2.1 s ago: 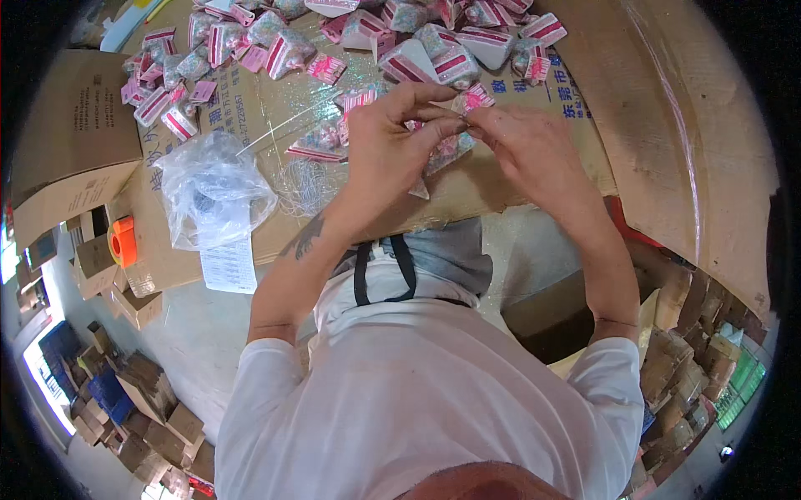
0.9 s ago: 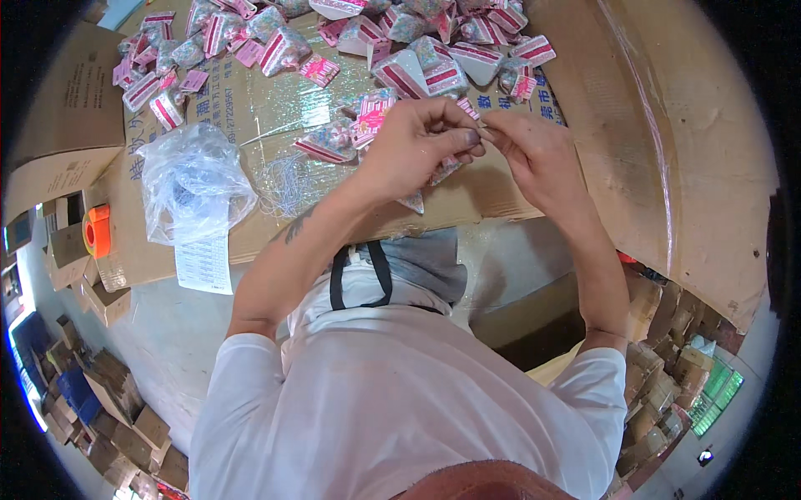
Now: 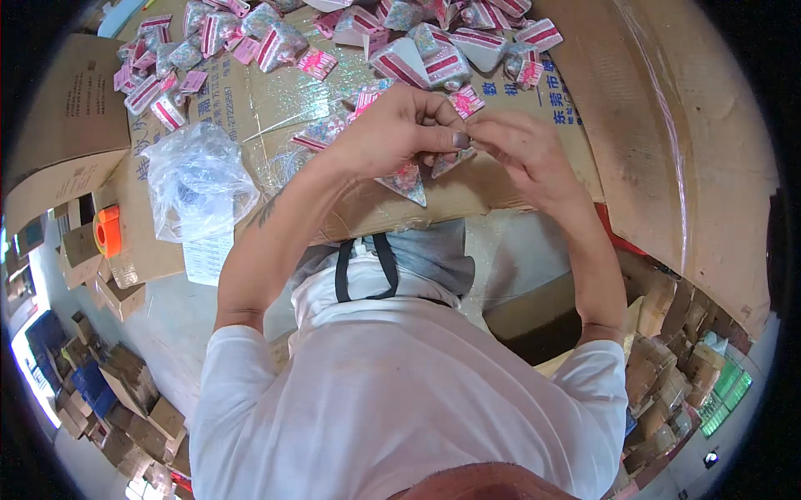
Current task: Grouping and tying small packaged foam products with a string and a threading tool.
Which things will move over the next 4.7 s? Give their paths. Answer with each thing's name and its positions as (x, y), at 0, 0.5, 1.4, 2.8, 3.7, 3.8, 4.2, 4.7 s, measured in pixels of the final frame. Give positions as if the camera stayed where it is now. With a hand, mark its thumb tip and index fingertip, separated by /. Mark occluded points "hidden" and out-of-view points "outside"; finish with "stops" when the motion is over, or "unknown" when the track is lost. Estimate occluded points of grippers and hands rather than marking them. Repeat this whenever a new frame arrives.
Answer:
bunch of foam cake slices with pink tags: (382, 140) (419, 146) (415, 135) (413, 143) (414, 151) (413, 155) (412, 155) (375, 167)
left hand: (460, 141)/(457, 142) (435, 121)/(433, 122) (430, 142)/(436, 132) (414, 133)/(427, 122) (422, 130)/(421, 134) (422, 135)/(423, 138) (419, 137)/(424, 133) (439, 190)/(442, 182)
right hand: (484, 151)/(463, 128) (505, 123)/(504, 106) (451, 143)/(447, 137) (436, 151)/(437, 133) (436, 148)/(429, 115) (442, 154)/(427, 121) (452, 137)/(454, 124) (504, 119)/(499, 106)

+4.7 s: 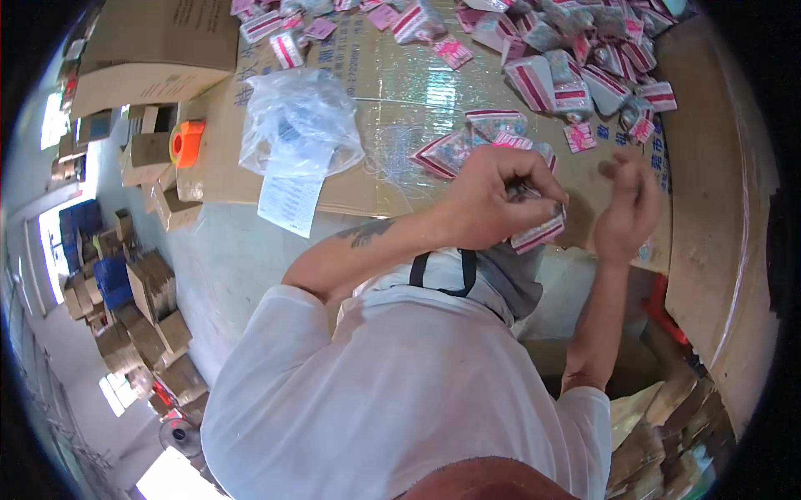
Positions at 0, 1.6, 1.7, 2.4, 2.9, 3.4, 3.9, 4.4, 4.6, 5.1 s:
long white threading tool: hidden (539, 191) (543, 196) (540, 142) (511, 145) (510, 149) (511, 157) (519, 159) (524, 163) (529, 156)
piece of thin string: hidden hidden hidden (455, 134) (452, 162) (452, 170) (444, 171) (449, 162) (448, 160) (457, 133)
left hand: (545, 211)/(551, 204) (451, 121)/(457, 111) (452, 120)/(458, 111) (464, 102)/(461, 92) (462, 126)/(474, 101) (472, 142)/(478, 107) (459, 138)/(467, 116) (449, 121)/(459, 115) (448, 112)/(458, 102) (463, 84)/(470, 69)
right hand: (614, 166)/(613, 152) (538, 220)/(533, 199) (541, 220)/(538, 198) (523, 164)/(523, 151) (504, 166)/(498, 152) (501, 167)/(490, 153) (509, 170)/(493, 160) (515, 183)/(509, 171) (516, 187)/(511, 171) (537, 221)/(535, 206)

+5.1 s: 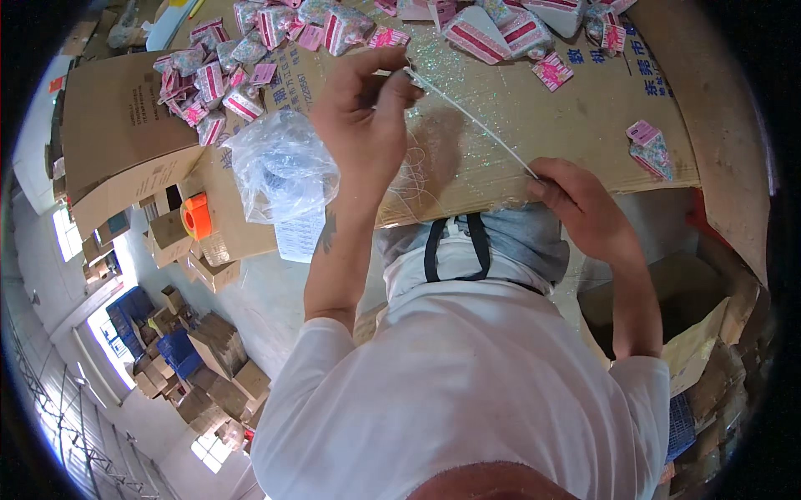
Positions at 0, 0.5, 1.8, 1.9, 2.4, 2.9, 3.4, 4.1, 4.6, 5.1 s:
long white threading tool: (478, 125) (483, 68) (465, 73) (468, 72) (461, 88) (476, 87) (480, 102) (525, 89) (478, 86) (476, 122)
piece of thin string: (412, 125) (475, 128) (488, 136) (491, 137) (495, 138) (501, 139) (507, 148) hidden hidden hidden
foam cake slice with pink tag: hidden hidden hidden hidden hidden hidden hidden outside (362, 44) (397, 107)
left hand: (396, 74)/(395, 57) (444, 114)/(452, 111) (493, 149)/(491, 140) (489, 149)/(487, 139) (483, 95)/(490, 97) (492, 107)/(494, 107) (494, 114)/(495, 110) (402, 11)/outside (330, 49)/(352, 12) (374, 136)/(397, 69)
right hand: (535, 182)/(529, 165) (508, 133)/(501, 111) (497, 135)/(488, 128) (499, 137)/(492, 130) (511, 155)/(509, 145) (513, 160)/(509, 139) (512, 166)/(511, 129) (536, 126)/(532, 122) (527, 130)/(526, 118) (525, 157)/(526, 147)

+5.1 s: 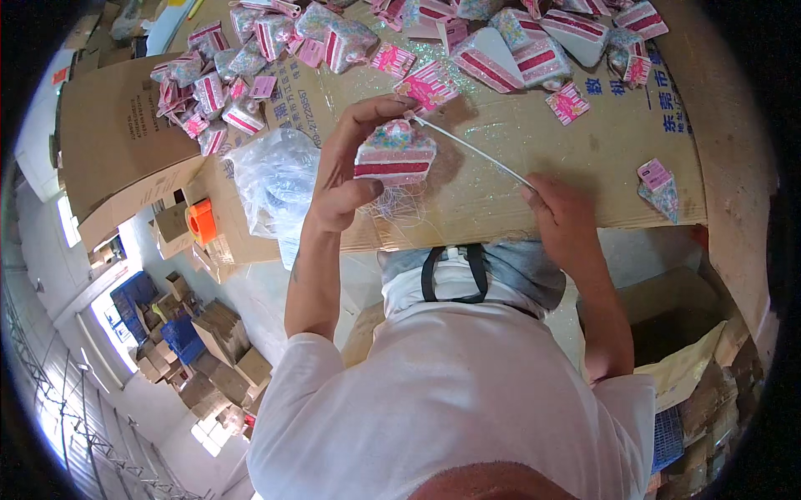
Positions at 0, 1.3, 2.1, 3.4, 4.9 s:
long white threading tool: (481, 152) (448, 117) (461, 139) (511, 110) (495, 145)
foam cake slice with pink tag: (396, 155) (503, 115) (498, 115) (526, 128) (530, 147)
foam cake slice with pink tag: (348, 44) (335, 51) (363, 86) (465, 115) (488, 96)
left hand: (371, 186)/(398, 104) (346, 70)/(342, 24) (387, 103)/(363, 57) (449, 171)/(463, 162) (441, 78)/(431, 79)
right hand: (528, 195)/(530, 182) (494, 164)/(491, 147) (497, 198)/(495, 180) (506, 174)/(498, 160) (514, 195)/(513, 176)

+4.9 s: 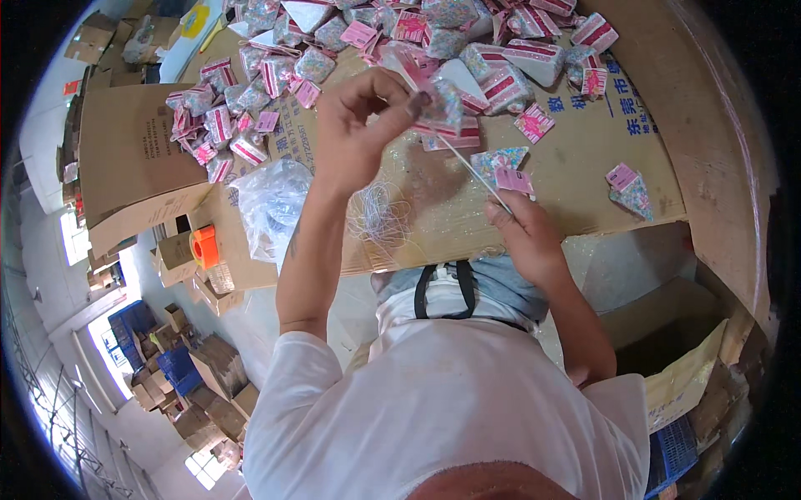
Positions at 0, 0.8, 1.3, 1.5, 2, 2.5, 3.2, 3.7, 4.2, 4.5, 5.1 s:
long white threading tool: (469, 166) (484, 166) (434, 168) (429, 171) (434, 157) (467, 145) (428, 164) (419, 164) (453, 159) (471, 152) (436, 138)
foam cake slice with pink tag: (499, 165) (494, 200) (501, 187) (502, 188) (486, 171) (503, 152) (492, 150) (487, 160) (499, 142) (507, 144) (505, 139)
foam cake slice with pink tag: (444, 115) (516, 159) (470, 157) (467, 158) (448, 152) (456, 143) (445, 149) (439, 156) (441, 126) (455, 132) (451, 127)
foam cake slice with pink tag: hidden (362, 114) (294, 153) (299, 166) (428, 210) (463, 176) (456, 179) (447, 185) (420, 186) (450, 193) (446, 190)
foam cake slice with pink tag: hidden hidden (278, 73) (278, 73) (278, 73) (296, 69) (291, 117) (286, 138) (279, 85) hidden hidden
left hand: (411, 106)/(404, 108) (350, 123)/(374, 94) (261, 147)/(322, 103) (256, 156)/(315, 116) (348, 124)/(350, 109) (294, 71)/(291, 64) (261, 132)/(302, 88) (255, 151)/(289, 98) (300, 120)/(310, 109) (307, 51)/(288, 53) (293, 72)/(311, 69)
right hand: (488, 209)/(488, 194) (498, 210)/(495, 199) (477, 216)/(477, 202) (473, 218)/(473, 203) (463, 207)/(459, 195) (478, 187)/(473, 169) (469, 203)/(467, 190) (447, 200)/(447, 185) (457, 187)/(454, 176) (474, 184)/(472, 171) (469, 183)/(467, 169)

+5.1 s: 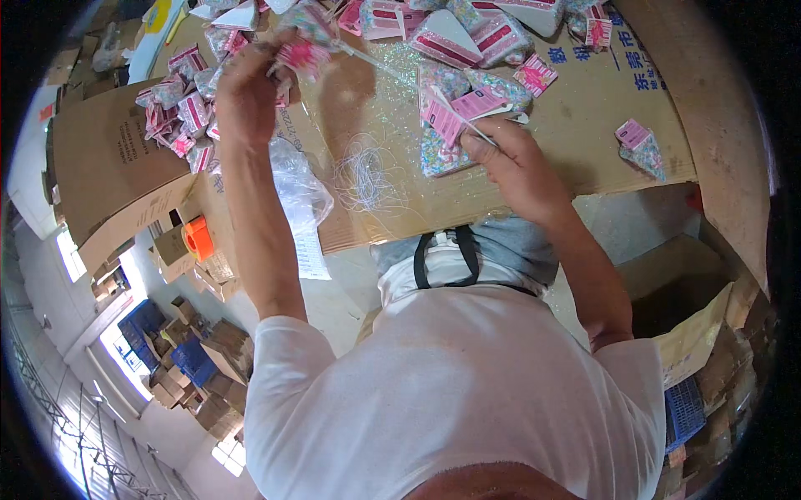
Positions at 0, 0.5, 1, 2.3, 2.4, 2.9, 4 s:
long white threading tool: (425, 96) (416, 111) (457, 123) (411, 99) (415, 98) (393, 106) (386, 109)
foam cake slice with pink tag: (503, 92) (500, 99) (502, 114) (493, 91) (493, 87) (490, 99) (486, 107)
foam cake slice with pink tag: (442, 152) (441, 159) (441, 168) (435, 159) (439, 159) (428, 166) (422, 174)
foam cake slice with pink tag: (307, 25) (377, 52) (397, 87) (400, 109) (400, 112) (394, 114) (385, 146)
foam cake slice with pink tag: hidden hidden (249, 96) (257, 81) (254, 88) (243, 114) (411, 91)
left hand: (255, 46)/(275, 40) (315, 90)/(322, 90) (398, 150)/(396, 128) (240, 81)/(286, 56) (236, 88)/(286, 57) (228, 117)/(273, 78) (322, 85)/(323, 77)
right hand: (467, 143)/(463, 128) (470, 155)/(465, 139) (465, 152)/(461, 141) (455, 141)/(450, 136) (455, 139)/(449, 134) (448, 150)/(442, 141) (437, 155)/(432, 148)

